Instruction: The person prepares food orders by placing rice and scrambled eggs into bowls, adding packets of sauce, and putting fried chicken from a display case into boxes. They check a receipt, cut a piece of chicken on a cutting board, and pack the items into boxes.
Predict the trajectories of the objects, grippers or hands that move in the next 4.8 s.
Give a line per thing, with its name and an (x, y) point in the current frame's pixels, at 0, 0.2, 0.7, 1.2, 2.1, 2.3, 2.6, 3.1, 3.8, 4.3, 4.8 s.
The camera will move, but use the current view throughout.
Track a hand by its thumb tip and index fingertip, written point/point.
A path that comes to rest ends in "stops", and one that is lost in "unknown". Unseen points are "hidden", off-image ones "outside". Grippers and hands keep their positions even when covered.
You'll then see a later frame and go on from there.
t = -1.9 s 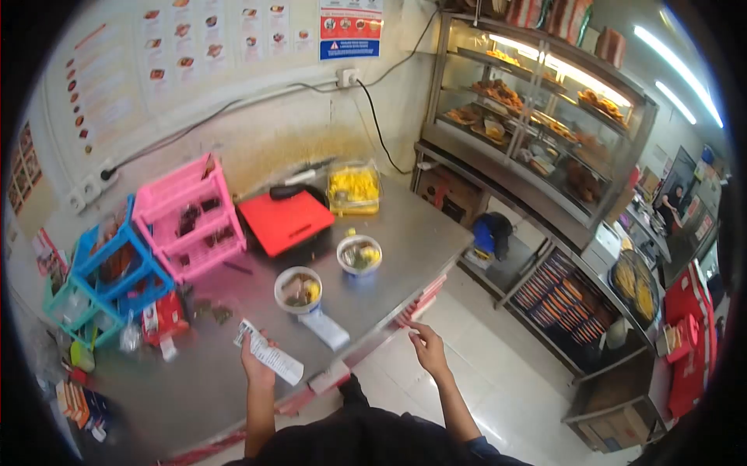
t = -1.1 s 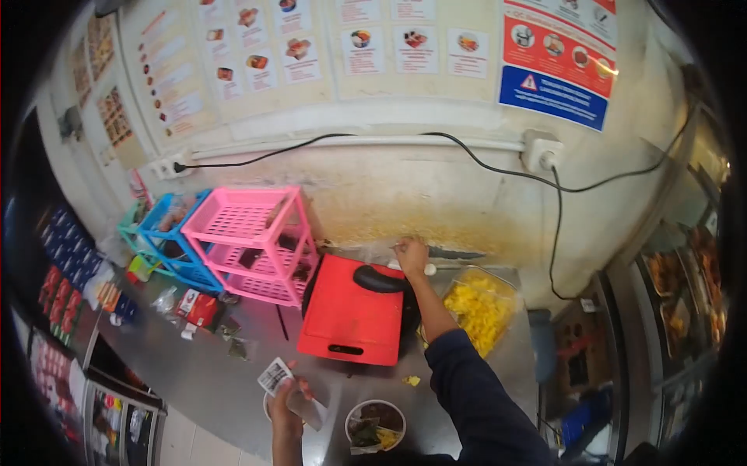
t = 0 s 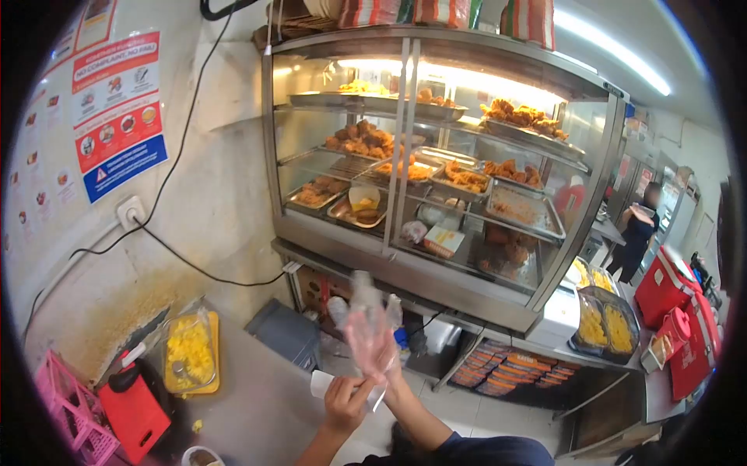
long white paper receipt: (338, 390) (400, 336) (315, 182) (305, 180) (351, 222) (354, 255) (337, 331) outside hidden hidden hidden
metal tray of fried chicken bites: (321, 101) (321, 101) (321, 101) (321, 101) (288, 99) (280, 113) (270, 190) (277, 411) (270, 417) stops
sliding glass display door: (338, 146) (338, 146) (339, 142) (369, 144) (322, 171) (365, 169) (351, 164) (324, 154) stops
left hand: (368, 389)/(375, 373) (428, 337)/(435, 327) (321, 184)/(314, 181) (309, 172)/(300, 170) (369, 207)/(364, 194) (364, 245)/(357, 234) (339, 316)/(330, 308) outside unknown
right hand: (402, 323)/(368, 311) (468, 277)/(443, 257) (483, 241)/(455, 236) (437, 189)/(416, 182) (311, 102)/(309, 92) (307, 110)/(299, 102) (304, 189)/(293, 174) (314, 410)/(306, 410) (267, 428)/(259, 413) unknown

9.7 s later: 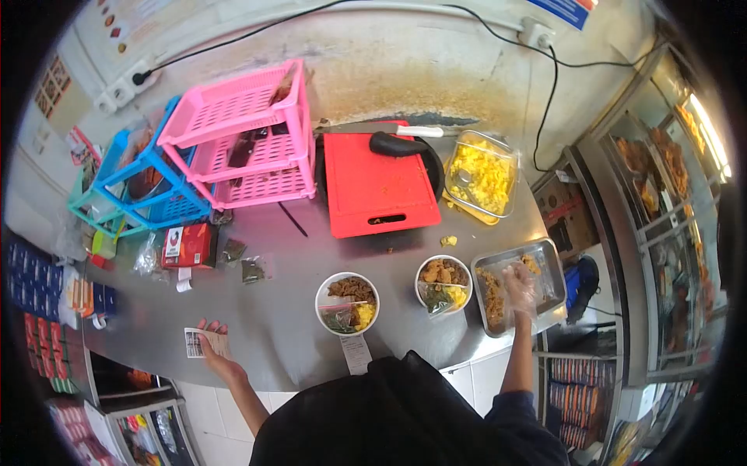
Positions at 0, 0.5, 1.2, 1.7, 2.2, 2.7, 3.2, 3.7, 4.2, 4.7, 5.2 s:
long white paper receipt: (205, 344) (281, 311) (309, 320) (305, 329) (303, 328) (299, 328) (352, 354) (340, 344) (258, 360) (188, 360) (156, 349)
blue paper food bowl with order slip: (347, 304) (347, 304) (343, 304) (339, 300) (338, 300) (336, 299) (336, 299) (327, 292) (233, 314) (166, 320) (140, 311)
blue paper food bowl: (444, 285) (444, 285) (444, 285) (444, 285) (444, 285) (444, 285) (444, 285) (383, 283) (281, 304) (200, 324) (164, 318)
left hand: (199, 331)/(202, 318) (296, 307)/(291, 298) (321, 312)/(307, 307) (318, 318)/(307, 311) (317, 317)/(306, 310) (317, 320)/(307, 313) (354, 348)/(358, 335) (345, 350)/(357, 321) (270, 367)/(264, 336) (201, 367)/(192, 341) (164, 353)/(161, 332)
right hand: (501, 273)/(506, 267) (323, 301)/(331, 283) (312, 289)/(313, 280) (327, 278)/(319, 271) (330, 280)/(321, 270) (346, 274)/(337, 267) (505, 285)/(504, 273) (386, 262)/(394, 244) (267, 290)/(275, 269) (185, 303)/(191, 293) (147, 298)/(154, 288)

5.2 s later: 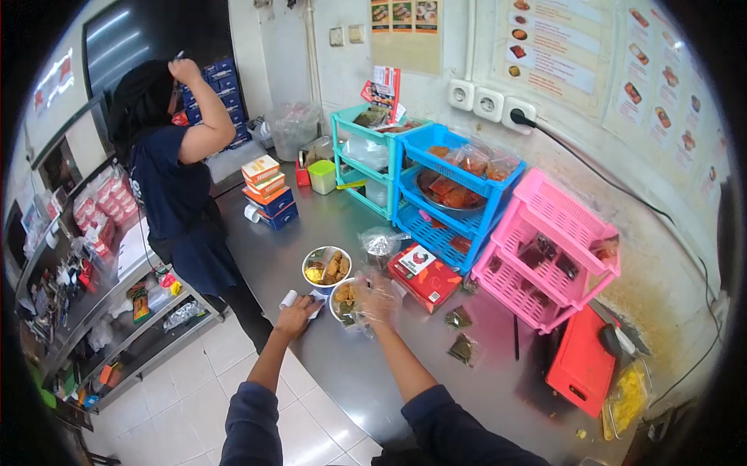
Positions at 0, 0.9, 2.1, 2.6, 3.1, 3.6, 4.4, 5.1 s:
long white paper receipt: (300, 304) (286, 301) (624, 465) hidden hidden hidden hidden hidden
blue paper food bowl with order slip: (327, 267) (313, 253) (313, 253) (313, 253) (313, 253) (313, 253) hidden hidden
blue paper food bowl: (351, 302) (339, 289) (339, 289) (339, 289) (339, 289) (339, 289) hidden hidden
left hand: (304, 315)/(322, 300) (301, 308)/(293, 290) (645, 436)/(654, 427) unknown
right hand: (362, 274)/(371, 273) (329, 237)/(337, 237) unknown

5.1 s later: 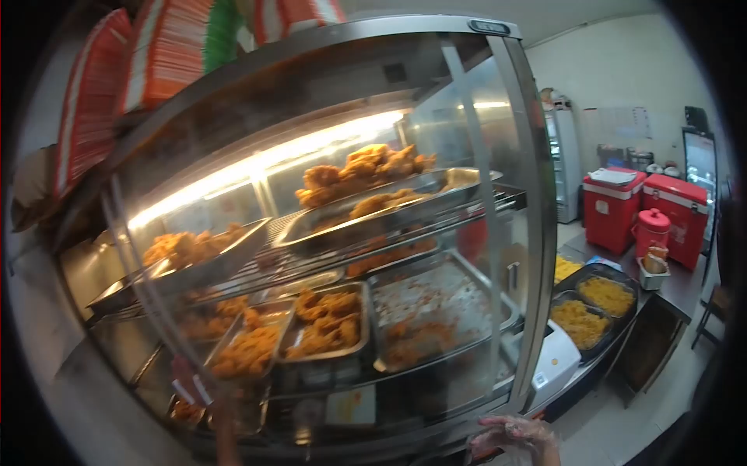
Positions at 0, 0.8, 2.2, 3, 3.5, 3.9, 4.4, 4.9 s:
long white paper receipt: (193, 390) (173, 413) (537, 393) hidden outside outside hidden hidden
sliding glass display door: (327, 256) (125, 292) hidden hidden hidden hidden (173, 361) (173, 361)
left hand: (206, 379)/(188, 364) (174, 400)/(158, 396) (539, 375)/(507, 371) unknown
right hand: (515, 426)/(481, 421) (596, 392)/(562, 386) (639, 284)/(617, 299) outside (543, 409)/(544, 402) (531, 413)/(535, 405) unknown

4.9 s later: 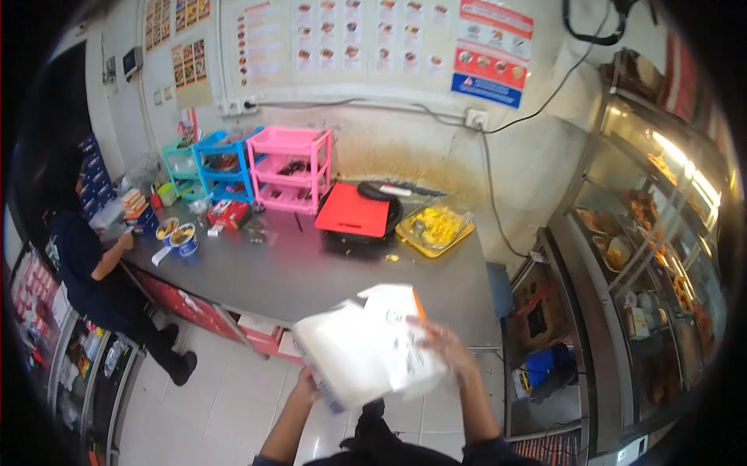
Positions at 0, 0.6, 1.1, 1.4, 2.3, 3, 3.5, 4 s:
long white paper receipt: (388, 354) (322, 265) (504, 456) hidden hidden hidden hidden hidden
blue, orange and white takeaway box: (368, 349) (357, 273) stops
left hand: (309, 359)/(329, 347) (297, 229)/(329, 222) (536, 422)/(556, 425) unknown
right hand: (418, 339)/(411, 320) (387, 282)/(387, 262) outside unknown

